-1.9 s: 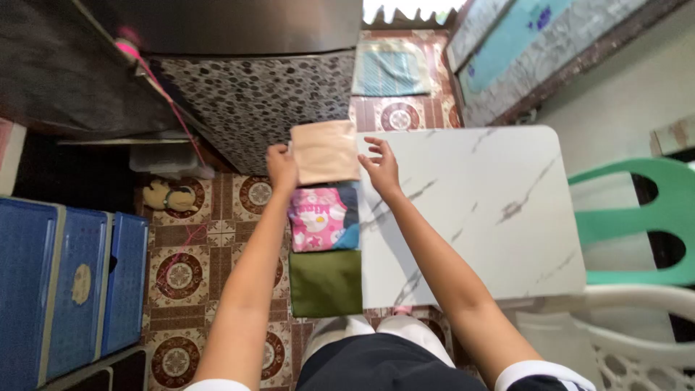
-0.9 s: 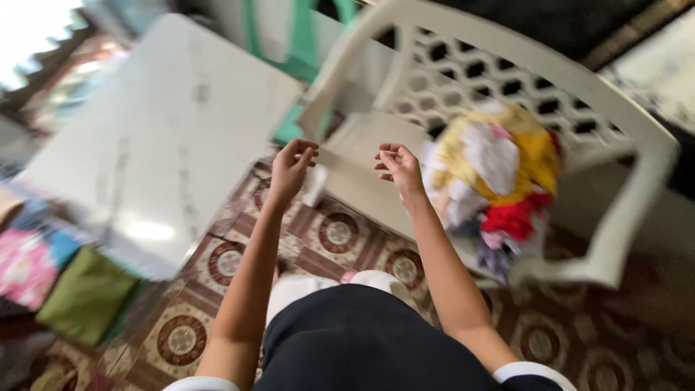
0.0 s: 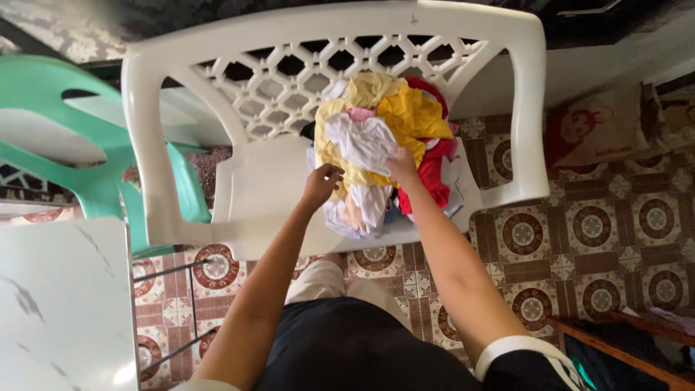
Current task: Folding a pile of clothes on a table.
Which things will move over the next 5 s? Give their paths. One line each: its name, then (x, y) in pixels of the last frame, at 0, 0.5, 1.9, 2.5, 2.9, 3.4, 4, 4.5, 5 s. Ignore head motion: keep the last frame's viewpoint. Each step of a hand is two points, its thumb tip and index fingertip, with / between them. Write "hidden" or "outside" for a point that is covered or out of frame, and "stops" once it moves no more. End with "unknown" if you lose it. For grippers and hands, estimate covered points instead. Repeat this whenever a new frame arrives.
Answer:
white tank top: (363, 140) (366, 151) (5, 329) outside outside outside outside outside outside
left hand: (337, 173)/(341, 172) (335, 174)/(340, 174) outside outside outside outside outside outside/(6, 347) outside/(8, 370)
right hand: (386, 159)/(388, 148) (374, 160)/(383, 159) outside outside outside outside outside outside outside

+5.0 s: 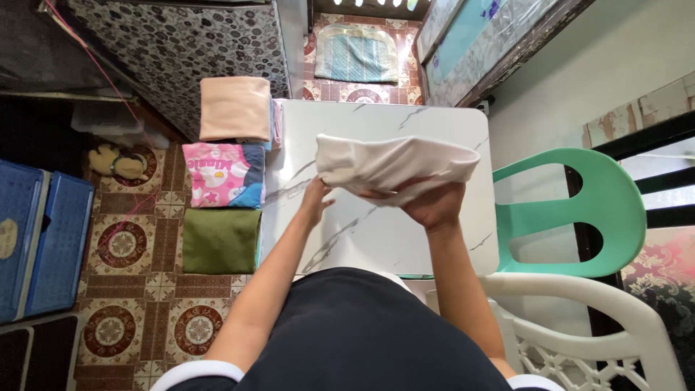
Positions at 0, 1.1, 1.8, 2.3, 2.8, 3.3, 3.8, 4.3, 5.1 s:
white tank top: (393, 166) (352, 195) (366, 174) (353, 176) (365, 175) (375, 171) (367, 162) (385, 137) (369, 100)
left hand: (327, 176)/(331, 172) (282, 157)/(300, 153) (330, 186)/(335, 189) (323, 147)/(314, 162) (301, 137)/(310, 144) (288, 139)/(299, 127) (275, 132)/(284, 116) (290, 109)/(310, 96) (281, 44)/(299, 42)
right hand: (458, 154)/(412, 137) (428, 186)/(399, 181) (333, 225)/(348, 200) (404, 162)/(407, 160) (434, 179)/(433, 164) (467, 159)/(468, 150) (459, 154)/(457, 151) (488, 117)/(474, 120) (462, 69)/(443, 58)

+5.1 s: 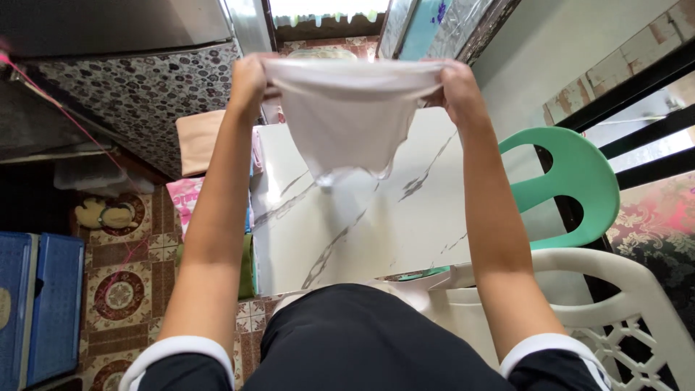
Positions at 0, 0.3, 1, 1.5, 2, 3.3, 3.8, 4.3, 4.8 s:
white tank top: (352, 111) (349, 81) (336, 168) (333, 169) (345, 189) (339, 220) (342, 190) (342, 149) (346, 154)
left hand: (261, 61)/(279, 58) (258, 75)/(271, 63) (279, 217)/(284, 205) (276, 209)/(281, 200) (283, 243)/(285, 239) (291, 182)/(288, 184) (259, 160)/(264, 158) (268, 135)/(263, 135) (262, 129)/(261, 112)
right hand: (440, 75)/(421, 66) (449, 68)/(448, 67) (394, 214)/(397, 212) (395, 209)/(395, 202) (409, 245)/(411, 242) (384, 182)/(392, 185) (419, 173)/(424, 182) (418, 147)/(427, 143) (427, 125)/(430, 112)

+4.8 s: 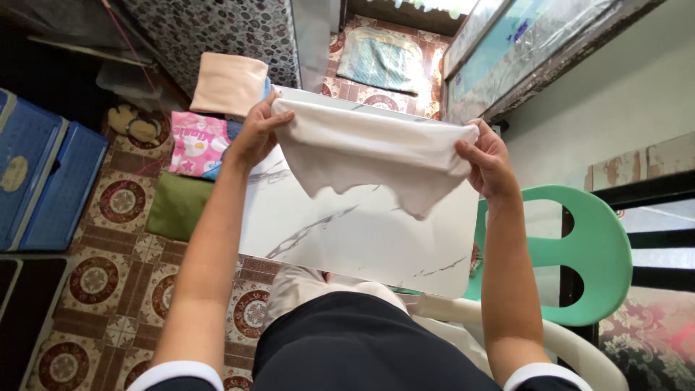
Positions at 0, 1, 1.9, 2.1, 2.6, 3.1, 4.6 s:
white tank top: (371, 154) (360, 156) (371, 176) (359, 175) (376, 115) (357, 194) (356, 214)
left hand: (291, 112)/(293, 96) (283, 122)/(280, 107) (302, 133)/(313, 126) (304, 131)/(309, 133) (308, 103)/(308, 103) (301, 217)/(301, 213) (291, 232)/(296, 228)
right hand: (460, 141)/(466, 127) (450, 160)/(466, 156) (446, 175)/(446, 162) (440, 169)/(444, 159) (451, 139)/(454, 138) (404, 237)/(405, 235) (401, 268)/(398, 255)

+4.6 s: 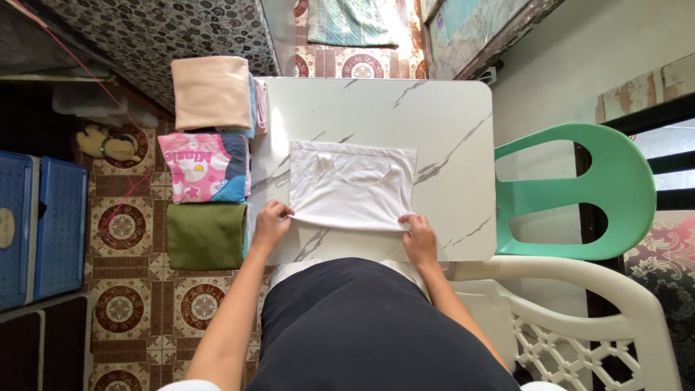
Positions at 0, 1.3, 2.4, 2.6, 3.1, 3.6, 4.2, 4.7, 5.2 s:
white tank top: (352, 186) (347, 170) (348, 178) (350, 182) (347, 191) (341, 188) (340, 186) (302, 198) (166, 262)
left hand: (287, 217)/(292, 212) (305, 155)/(296, 145) (363, 201)/(349, 174) (382, 218)/(369, 187) (341, 182)/(359, 184) (321, 183)/(321, 189) (315, 187)/(308, 183) (287, 204)/(295, 194) (119, 250)/(137, 247)
right hand: (407, 233)/(402, 221) (387, 160)/(401, 149) (394, 185)/(417, 182) (394, 184)/(396, 185) (364, 190)/(374, 182) (337, 190)/(340, 186) (355, 187)/(359, 191) (311, 196)/(304, 187) (194, 255)/(191, 244)

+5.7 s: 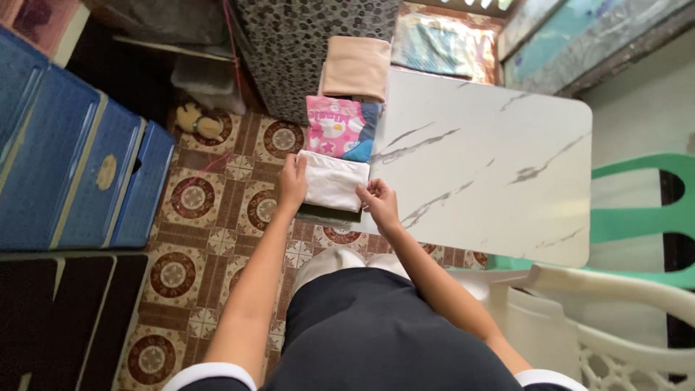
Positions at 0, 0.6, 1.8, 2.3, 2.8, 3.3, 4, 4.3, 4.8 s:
white tank top: (332, 181) (405, 154) stops
bright yellow garment: hidden hidden outside outside outside outside outside (629, 292) (595, 210)
left hand: (305, 157)/(301, 163) (306, 143)/(302, 146) outside outside outside outside (578, 304)/(587, 294) (546, 266)/(546, 231) (489, 183)/(489, 175)
right hand: (358, 186)/(364, 189) (395, 193)/(399, 193) outside outside outside outside outside outside outside

